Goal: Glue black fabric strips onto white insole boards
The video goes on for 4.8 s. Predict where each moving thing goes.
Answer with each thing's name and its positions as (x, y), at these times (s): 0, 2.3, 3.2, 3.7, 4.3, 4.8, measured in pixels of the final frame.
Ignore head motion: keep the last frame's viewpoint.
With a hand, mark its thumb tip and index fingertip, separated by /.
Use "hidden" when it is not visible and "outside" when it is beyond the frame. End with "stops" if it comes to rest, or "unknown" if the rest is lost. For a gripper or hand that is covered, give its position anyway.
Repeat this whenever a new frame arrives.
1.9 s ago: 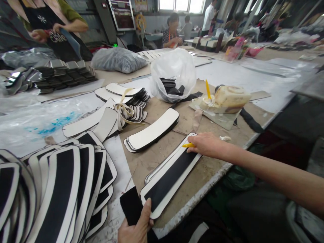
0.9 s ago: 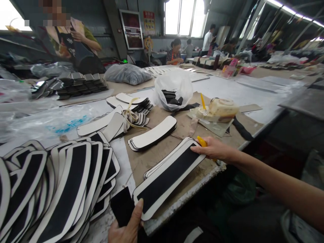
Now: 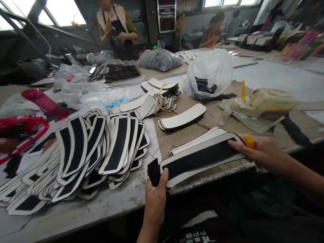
white insole board with black strip: (201, 159) (178, 144) (180, 151) (180, 151) (177, 147) (173, 142)
yellow-handled glue brush: (252, 147) (221, 131) (224, 141) (228, 143) (223, 137) (215, 132)
bunch of black fabric strips: (154, 172) (142, 154) (138, 159) (139, 158) (138, 155) (133, 153)
left hand: (167, 168)/(165, 165) (152, 152)/(153, 152) (151, 156)/(152, 154) (152, 155)/(152, 154) (148, 150)/(151, 152) (147, 147)/(141, 142)
right hand: (229, 143)/(250, 152) (204, 127)/(214, 130) (206, 134)/(211, 139) (207, 136)/(215, 138) (210, 126)/(209, 131) (197, 123)/(201, 129)

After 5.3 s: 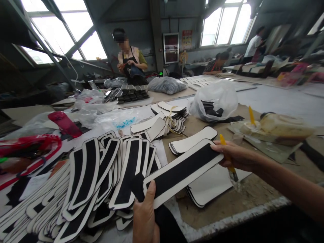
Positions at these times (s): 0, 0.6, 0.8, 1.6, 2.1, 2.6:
white insole board with black strip: (183, 172) (181, 174) (183, 176) (186, 180) (190, 179) (190, 179)
yellow-handled glue brush: (228, 159) (233, 161) (232, 162) (233, 159) (236, 163) (236, 162)
bunch of black fabric strips: (138, 188) (137, 187) (138, 188) (142, 191) (145, 190) (148, 189)
left hand: (153, 179)/(145, 173) (152, 182)/(144, 180) (153, 181)/(149, 181) (156, 183)/(152, 186) (160, 187)/(154, 184) (164, 184)/(161, 186)
right hand: (211, 147)/(216, 152) (210, 149)/(215, 152) (210, 151)/(214, 153) (212, 152)/(215, 155) (218, 148)/(217, 153) (213, 155)/(218, 157)

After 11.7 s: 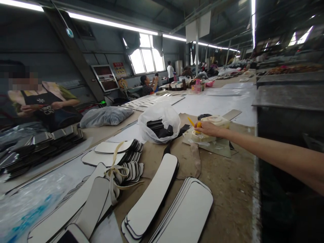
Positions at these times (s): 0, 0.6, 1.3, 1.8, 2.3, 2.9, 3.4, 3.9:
yellow-handled glue brush: (201, 126) (200, 153) outside (193, 235) (211, 196) (219, 225) outside outside

